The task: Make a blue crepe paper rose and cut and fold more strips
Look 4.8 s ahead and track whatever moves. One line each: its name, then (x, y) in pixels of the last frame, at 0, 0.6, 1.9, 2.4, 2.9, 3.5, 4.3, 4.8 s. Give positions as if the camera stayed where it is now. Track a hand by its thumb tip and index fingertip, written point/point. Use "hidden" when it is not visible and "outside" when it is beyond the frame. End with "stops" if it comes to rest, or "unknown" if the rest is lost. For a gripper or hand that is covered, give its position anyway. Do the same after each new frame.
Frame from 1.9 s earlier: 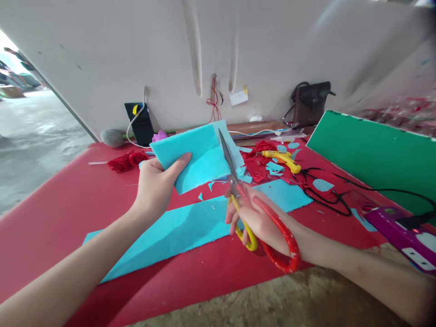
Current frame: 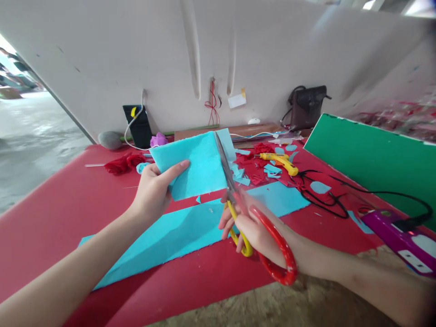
red and yellow handled scissors: (241, 213) (242, 214) (241, 213) (245, 213) (242, 211) (250, 180) hidden hidden
folded blue paper square: (193, 165) (195, 168) (197, 172) (197, 172) (197, 173) (199, 174) (211, 182) (211, 180)
left hand: (190, 160)/(187, 162) (193, 163)/(189, 165) (195, 166)/(190, 168) (196, 166)/(191, 167) (197, 168)/(192, 167) (199, 169)/(194, 168) (209, 178)/(204, 187) (205, 174)/(205, 184)
right hand: (230, 213)/(225, 224) (231, 210)/(227, 220) (230, 212)/(226, 209) (223, 202)/(229, 226) (227, 206)/(226, 220) (235, 179)/(240, 184) (230, 176)/(243, 191) (235, 175)/(235, 182)

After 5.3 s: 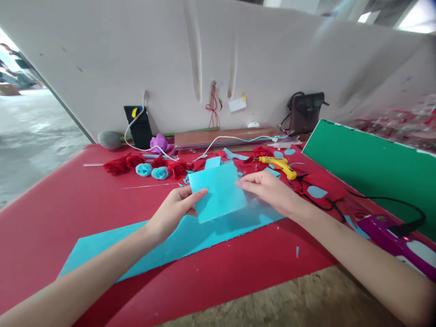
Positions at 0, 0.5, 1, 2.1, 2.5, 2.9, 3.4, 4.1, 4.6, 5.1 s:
red and yellow handled scissors: hidden (250, 184) (250, 184) (250, 184) (250, 184) (250, 184) (250, 184) (250, 184) (250, 183) (260, 174)
folded blue paper square: (217, 192) (199, 221) (190, 226) (191, 224) (202, 218) (203, 218) (160, 188) (146, 197) stops
small folded blue paper stack: (213, 163) (213, 163) (210, 168) (190, 158) (175, 211) (175, 215) (136, 187) (127, 204) (127, 205) (122, 202)
left hand: (208, 191)/(203, 201) (187, 215)/(176, 199) (174, 225)/(173, 230) (168, 222)/(176, 225) (166, 213)/(173, 215) (166, 214)/(169, 199) (125, 191)/(129, 192) (114, 215)/(130, 196) (137, 211)/(145, 195) (210, 254)/(220, 226)
right hand: (232, 185)/(238, 193) (224, 208)/(225, 220) (219, 159)/(210, 160) (197, 147)/(194, 144) (170, 197)/(169, 191) (177, 191)/(180, 180) (186, 187)/(185, 177) (202, 225)/(191, 210) (263, 186)/(257, 180) (263, 184)/(255, 169)

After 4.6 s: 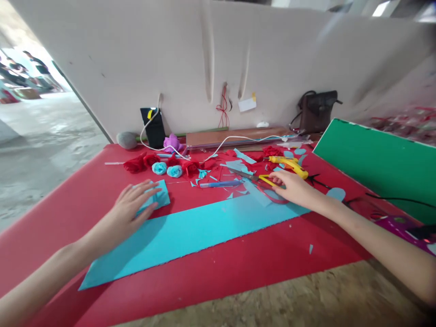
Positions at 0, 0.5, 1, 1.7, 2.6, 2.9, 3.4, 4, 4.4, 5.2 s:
red and yellow handled scissors: (262, 182) (272, 174) (264, 191) (264, 208) (290, 203) (299, 184) (308, 183) (309, 185) (308, 185) (307, 198)
left hand: (159, 206)/(164, 191) (226, 247)/(234, 222) (213, 251)/(228, 225) (189, 256)/(209, 234) (246, 217)/(256, 205) (257, 214)/(259, 199) (266, 213)/(269, 198) (257, 215)/(267, 204) (237, 231)/(241, 221) (211, 235)/(214, 236)
right hand: (275, 185)/(268, 180) (275, 184)/(266, 169) (263, 202)/(257, 191) (276, 216)/(256, 203) (276, 206)/(275, 194) (284, 197)/(283, 188) (288, 192)/(292, 190) (289, 193)/(292, 190) (286, 193)/(293, 191) (290, 203)/(292, 196)

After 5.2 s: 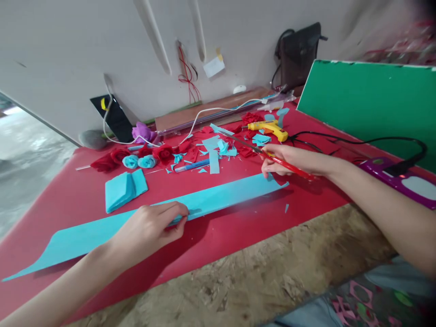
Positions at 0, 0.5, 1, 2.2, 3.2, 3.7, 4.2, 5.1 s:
red and yellow handled scissors: (272, 160) (268, 176) (265, 178) (262, 182) (259, 181) (261, 183) (250, 149) (225, 151)
long blue crepe paper strip: (167, 211) (170, 213) (169, 214) (168, 218) (171, 215) (172, 221) (168, 202) (163, 198)
left hand: (181, 217)/(187, 217) (186, 222)/(190, 222) (193, 222)/(178, 224) (195, 225)/(201, 228) (151, 241)/(162, 239) unknown
right hand: (262, 170)/(265, 162) (267, 197)/(263, 181) (263, 204)/(259, 182) (262, 207)/(256, 185) (259, 204)/(256, 186) (260, 204)/(255, 187) (244, 168)/(240, 153) (229, 160)/(224, 152)

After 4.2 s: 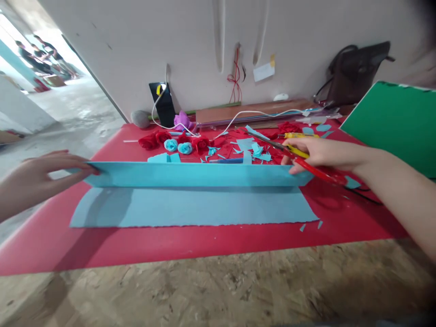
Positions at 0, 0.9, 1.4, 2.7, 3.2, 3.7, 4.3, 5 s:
red and yellow handled scissors: (297, 157) (263, 154) (259, 157) (311, 208) (293, 206) (339, 200) (362, 212) (363, 184)
long blue crepe paper strip: (196, 189) (196, 183) (186, 186) (178, 180) (176, 180) (178, 180) stops
left hand: (89, 173)/(90, 174) (203, 209)/(219, 204) (209, 206)/(215, 209) (221, 170)/(220, 169) (221, 170)/(219, 170) (221, 170)/(219, 170) (222, 170)/(219, 170) (222, 173)/(219, 173)
right hand: (287, 174)/(282, 159) (266, 163)/(261, 155) (262, 168)/(256, 155) (297, 202)/(273, 200) (282, 207)/(260, 199) (325, 192)/(297, 187) (350, 208)/(314, 210) (352, 175)/(337, 185)

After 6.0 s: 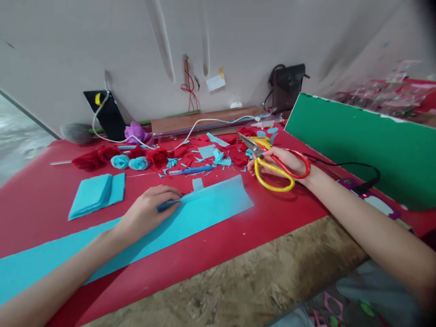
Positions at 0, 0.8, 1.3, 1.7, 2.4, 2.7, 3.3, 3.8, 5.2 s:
red and yellow handled scissors: (268, 162) (232, 174) hidden hidden (271, 157) (273, 174) (284, 191) (288, 203) (287, 203)
long blue crepe paper strip: (129, 233) (129, 236) (129, 235) (127, 234) (120, 227) (121, 226) (125, 226) stops
narrow blue paper scrap: (198, 184) (207, 186) (214, 168) (220, 155) hidden hidden hidden hidden hidden
left hand: (180, 203)/(181, 203) (178, 213)/(183, 213) (178, 209)/(183, 209) (176, 207)/(180, 208) (195, 192)/(195, 191) (209, 189)/(207, 186) (211, 183)/(210, 184) stops
right hand: (260, 155)/(248, 158) (226, 171)/(222, 185) unknown

